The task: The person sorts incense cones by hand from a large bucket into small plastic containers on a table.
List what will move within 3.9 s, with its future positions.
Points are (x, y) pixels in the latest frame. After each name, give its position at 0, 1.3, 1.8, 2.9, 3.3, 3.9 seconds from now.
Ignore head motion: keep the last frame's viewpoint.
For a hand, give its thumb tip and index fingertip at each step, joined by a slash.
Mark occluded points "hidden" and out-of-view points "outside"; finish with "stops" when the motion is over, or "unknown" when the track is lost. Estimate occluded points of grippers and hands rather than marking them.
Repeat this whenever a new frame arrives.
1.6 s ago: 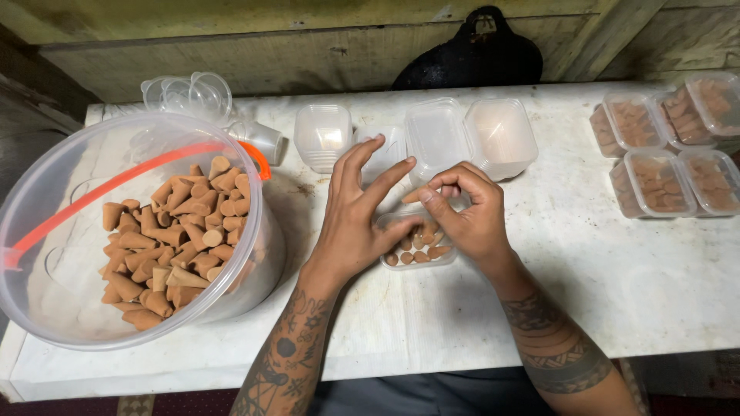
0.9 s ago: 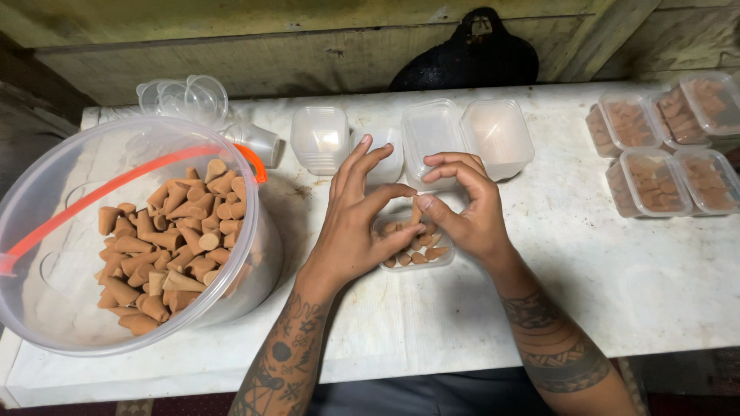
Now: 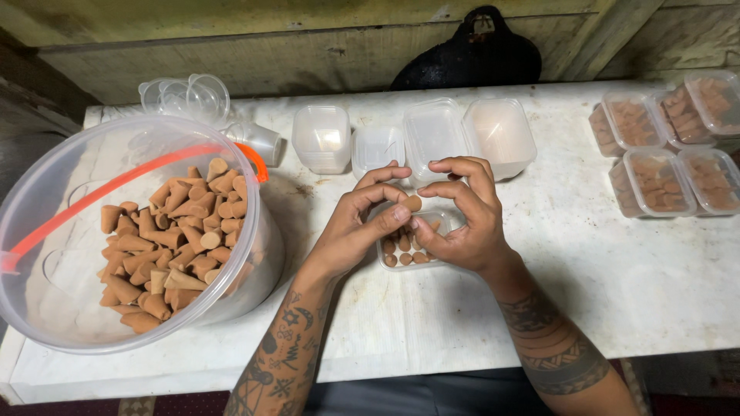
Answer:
brown incense cone: (412, 205) (387, 174) (388, 176) (409, 195) (412, 203) (410, 204)
left hand: (414, 216)/(419, 215) (388, 186)/(388, 182) (390, 188)/(390, 183) (415, 212)/(399, 184) (411, 213)/(410, 193) (380, 204)/(395, 169)
right hand: (411, 216)/(421, 194) (431, 250)/(414, 203) (436, 235)/(418, 197) (426, 190)/(424, 180) (421, 203)/(423, 189) (419, 213)/(421, 197)

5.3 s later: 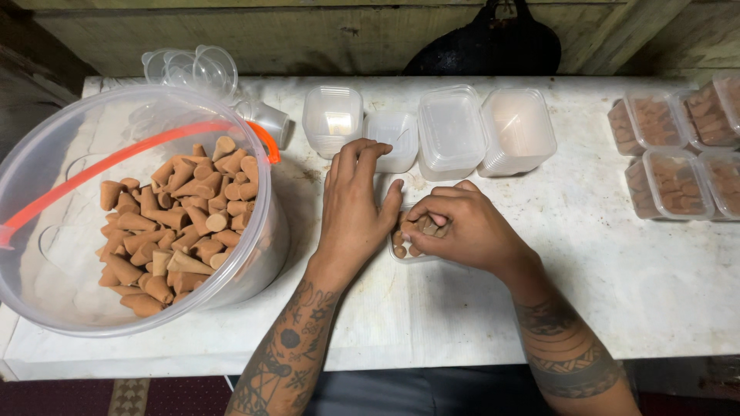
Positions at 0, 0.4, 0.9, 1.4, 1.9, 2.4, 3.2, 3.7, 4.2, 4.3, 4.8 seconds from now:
left hand: (396, 186)/(389, 149) (396, 178)/(394, 163) (399, 173)/(398, 171) (404, 174)/(402, 173) (392, 170)/(392, 167) (371, 245)/(368, 247) (8, 201)/outside (74, 213)/(74, 208) (79, 197)/(93, 193) (88, 189)/(103, 184) (57, 217)/(82, 212)
right hand: (410, 235)/(409, 221) (441, 187)/(441, 183) (449, 178)/(449, 179) (439, 183)/(438, 182) (458, 176)/(456, 178) (520, 256)/(519, 255) (90, 177)/(90, 166) (134, 182)/(148, 176) stops

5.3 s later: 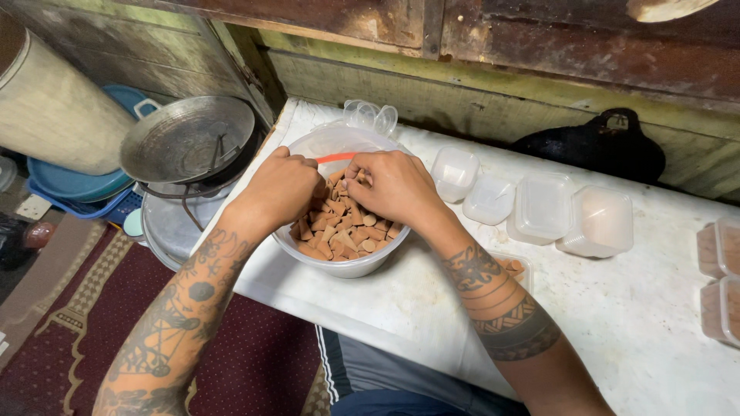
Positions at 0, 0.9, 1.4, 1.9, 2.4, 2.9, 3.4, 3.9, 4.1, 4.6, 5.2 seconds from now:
brown incense cone: hidden (328, 178) (336, 166) (532, 258) (529, 260) (513, 235) (526, 239) (525, 245) (522, 247) stops
left hand: (300, 194)/(307, 192) (319, 191)/(319, 175) (322, 199)/(330, 156) (313, 176)/(302, 162) (516, 230)/(517, 222) (499, 214)/(509, 209) (512, 242)/(518, 227) (514, 248)/(521, 235) (515, 250)/(520, 233) (515, 252)/(521, 238) (518, 252)/(517, 245)
right hand: (352, 184)/(356, 184) (347, 186)/(347, 177) (352, 172)/(353, 167) (547, 265)/(543, 261) (540, 265)/(536, 261) (523, 244)/(527, 237) (535, 251)/(540, 245) (533, 253)/(535, 249) (534, 254)/(536, 251) (537, 252)/(536, 246) (525, 259)/(531, 252)

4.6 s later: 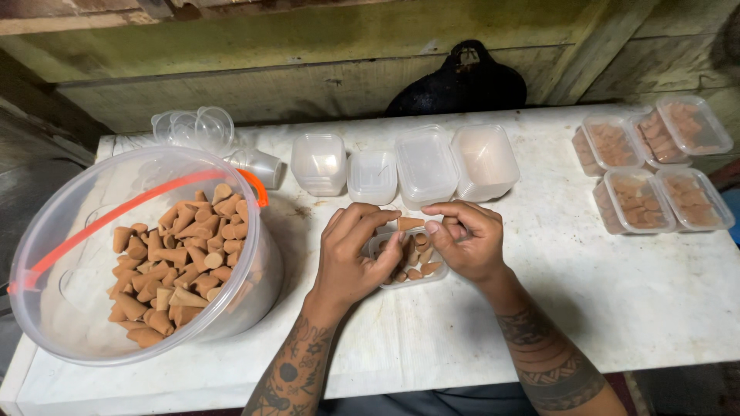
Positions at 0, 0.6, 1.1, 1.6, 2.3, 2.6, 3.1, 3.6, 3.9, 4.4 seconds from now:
right hand: (429, 220)/(426, 214) (421, 233)/(424, 222) (423, 231)/(428, 223) (421, 230)/(425, 223) (429, 222)/(428, 215) (423, 224)/(428, 228) (417, 232)/(422, 218) (423, 222)/(422, 217) (421, 219)/(414, 214) (419, 219)/(411, 215)

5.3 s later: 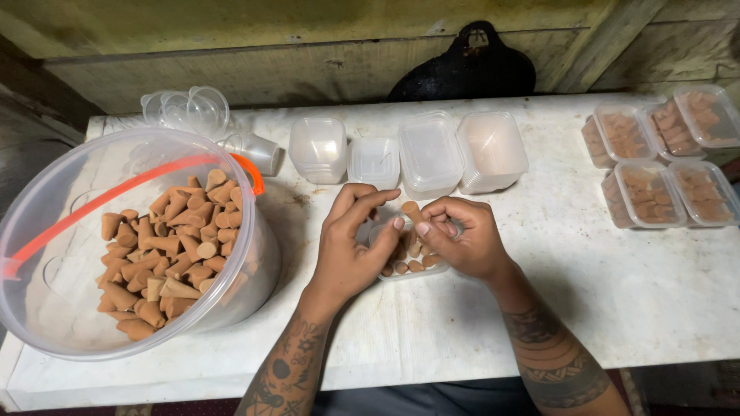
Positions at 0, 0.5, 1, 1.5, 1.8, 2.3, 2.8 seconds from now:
brown incense cone: (412, 211) (413, 219) (407, 213) (405, 213) (403, 213) (393, 245) (406, 245)
left hand: (396, 218)/(396, 193) (401, 225)/(403, 204) (400, 220)/(396, 202) (397, 216)/(393, 200) (398, 217)/(393, 202) (409, 243)/(406, 230) (408, 255)/(407, 241)
right hand: (419, 226)/(420, 228) (420, 232)/(414, 237) (417, 229)/(419, 222) (415, 225)/(419, 217) (415, 226)/(416, 216) (449, 197)/(450, 181) (440, 204)/(440, 189)

